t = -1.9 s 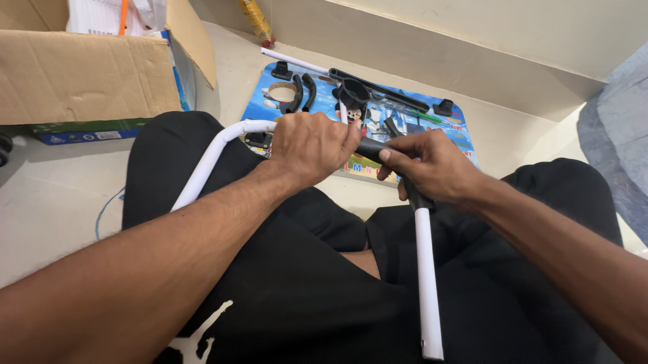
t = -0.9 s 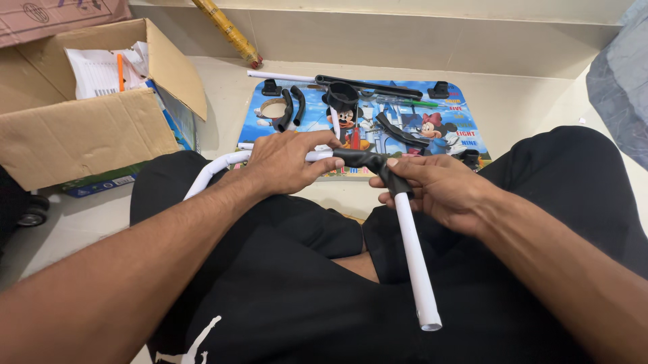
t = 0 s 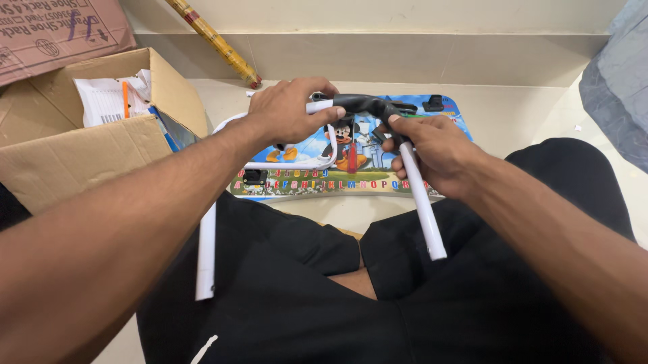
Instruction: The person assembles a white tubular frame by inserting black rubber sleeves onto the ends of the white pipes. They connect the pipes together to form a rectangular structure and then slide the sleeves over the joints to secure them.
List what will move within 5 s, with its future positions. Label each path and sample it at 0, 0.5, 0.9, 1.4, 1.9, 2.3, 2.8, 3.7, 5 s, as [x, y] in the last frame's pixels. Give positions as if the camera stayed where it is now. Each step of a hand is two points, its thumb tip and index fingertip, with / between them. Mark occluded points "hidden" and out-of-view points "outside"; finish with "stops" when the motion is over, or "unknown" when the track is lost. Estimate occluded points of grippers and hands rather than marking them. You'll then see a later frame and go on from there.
white U-shaped pipe: [314, 106] [320, 64] [313, 85] [307, 147] [342, 161] [356, 158] [366, 142] [382, 91] [280, 116]
black rubber sleeve: [377, 105] [398, 96] [390, 112] [392, 142] [415, 105] [422, 112] [414, 85] [332, 54] [188, 176]
left hand: [339, 116]/[330, 96] [324, 103]/[319, 101] [264, 91]/[233, 83] [248, 97]/[248, 111] [272, 128]/[279, 140] [281, 130]/[290, 141] [287, 131]/[294, 143] [363, 143]/[363, 125] [285, 121]/[274, 119]
right hand: [393, 117]/[383, 135] [412, 112]/[399, 123] [405, 121]/[396, 130] [415, 126]/[397, 152] [410, 118]/[403, 132] [426, 111]/[412, 127] [393, 122]/[376, 137] [402, 97]/[390, 106] [374, 118]/[359, 136]

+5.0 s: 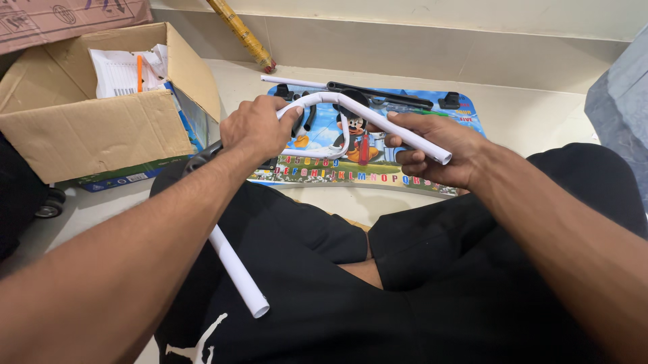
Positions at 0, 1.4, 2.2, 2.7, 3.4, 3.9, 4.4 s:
white U-shaped pipe: [296, 105] [279, 123] [280, 131] [283, 129] [222, 109] [208, 129] [186, 135]
black rubber sleeve: [200, 161] [198, 178] [195, 179] [193, 178] [143, 157] [131, 177] [112, 188]
black rubber sleeve: hidden [401, 141] [413, 122] [403, 125] [346, 97] [361, 133] [366, 176]
left hand: [300, 110]/[289, 108] [284, 126]/[272, 128] [289, 133]/[275, 134] [298, 129]/[285, 126] [303, 107]/[324, 122] [304, 128]/[304, 129] [283, 124]/[285, 124]
right hand: [393, 113]/[375, 131] [411, 160]/[417, 138] [398, 134]/[402, 139] [382, 158]/[402, 158] [325, 125]/[329, 136] [361, 120]/[358, 151] [372, 160]/[357, 193]

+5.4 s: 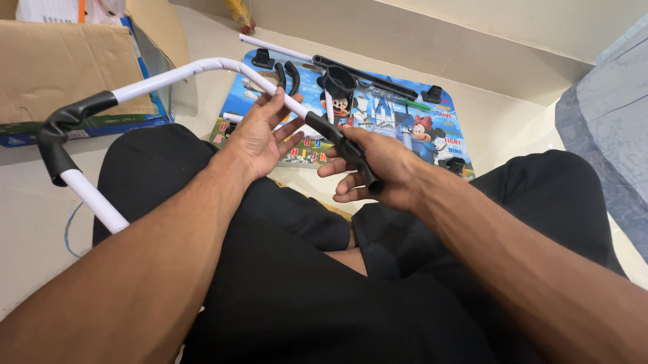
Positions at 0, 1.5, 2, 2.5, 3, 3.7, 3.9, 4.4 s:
white U-shaped pipe: [167, 78] [204, 80] [208, 82] [216, 86] [221, 87] stops
black rubber sleeve: [55, 126] [81, 116] [95, 111] [103, 116] [114, 109] stops
black rubber sleeve: [346, 149] [353, 162] [354, 164] [356, 162] [355, 160] [350, 158] [345, 156] [350, 165]
left hand: [280, 90]/[281, 92] [314, 108]/[328, 112] [304, 99]/[316, 111] [311, 105]/[324, 115] [316, 108]/[334, 116] [316, 104]/[329, 118] [308, 98]/[318, 110] [311, 98]/[325, 113]
right hand: [350, 127]/[328, 152] [358, 140]/[334, 163] [358, 143]/[338, 168] [354, 141]/[342, 165] [355, 137]/[337, 158] [350, 142]/[337, 169] [343, 147]/[337, 173] [350, 141]/[337, 165]

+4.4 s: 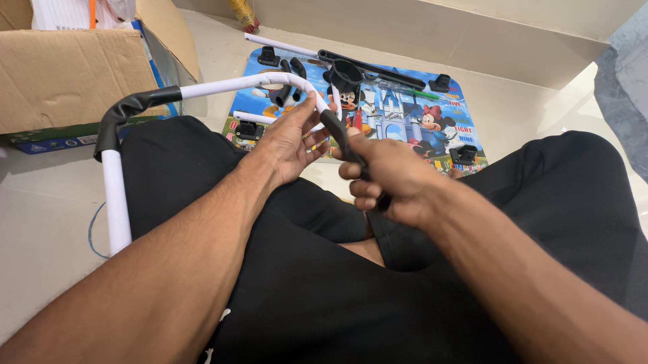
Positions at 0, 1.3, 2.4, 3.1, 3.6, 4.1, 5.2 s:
white U-shaped pipe: [225, 85] [230, 90] [243, 92] [258, 94] [264, 93] [268, 99] [268, 104]
black rubber sleeve: [117, 112] [116, 114] [136, 118] [132, 126] [142, 140] [143, 138] [149, 136]
black rubber sleeve: [353, 157] [347, 149] [353, 143] [363, 143] [368, 133] [362, 137] [356, 133]
left hand: [312, 93]/[327, 107] [291, 76]/[299, 91] [313, 99]/[313, 120] [239, 79]/[219, 106] [239, 81]/[222, 104] [242, 85]/[225, 109] [244, 87]/[226, 110]
right hand: [353, 132]/[340, 157] [342, 133]/[339, 164] [349, 122]/[352, 154] [363, 122]/[359, 154] [368, 111]/[355, 135] [363, 119]/[359, 148] [356, 116]/[349, 144]

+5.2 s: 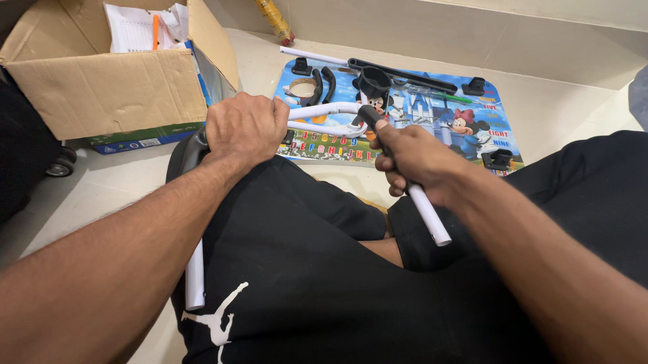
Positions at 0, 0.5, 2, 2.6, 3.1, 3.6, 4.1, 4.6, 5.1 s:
white U-shaped pipe: [301, 113] [300, 112] [303, 113] [334, 116] [335, 131] stops
black rubber sleeve: [385, 140] [382, 135] [387, 126] [386, 147] [380, 155] [380, 158] [380, 159] [385, 165] [389, 158]
left hand: [279, 98]/[263, 120] [282, 99]/[265, 119] [286, 101]/[271, 122] [324, 103]/[310, 122] [325, 113]/[307, 137] [327, 114]/[309, 138] [328, 114]/[309, 136] [329, 111]/[310, 134] [328, 107]/[310, 133]
right hand: [385, 123]/[378, 151] [381, 123]/[376, 151] [385, 101]/[370, 129] [401, 112]/[363, 146] [371, 164]/[393, 163] [373, 173]/[392, 176] [371, 172]/[390, 169] [388, 139]/[376, 158] [383, 130]/[375, 148]

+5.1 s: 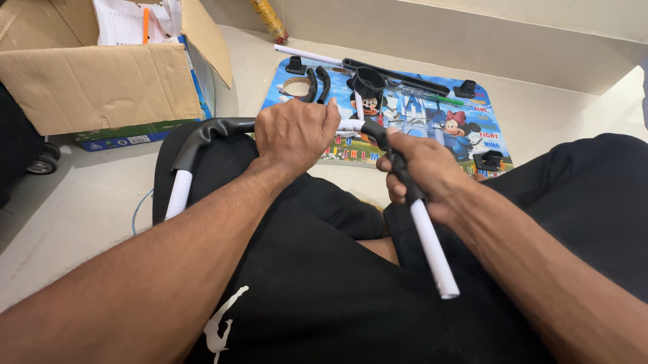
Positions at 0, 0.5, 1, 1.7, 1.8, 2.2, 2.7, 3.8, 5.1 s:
right hand: [390, 128]/[381, 147] [392, 127]/[383, 144] [392, 120]/[386, 144] [390, 117]/[392, 151] [387, 127]/[380, 146] [388, 121]/[387, 152] [389, 145]/[378, 166] [377, 162]/[383, 156] [374, 127]/[364, 143]

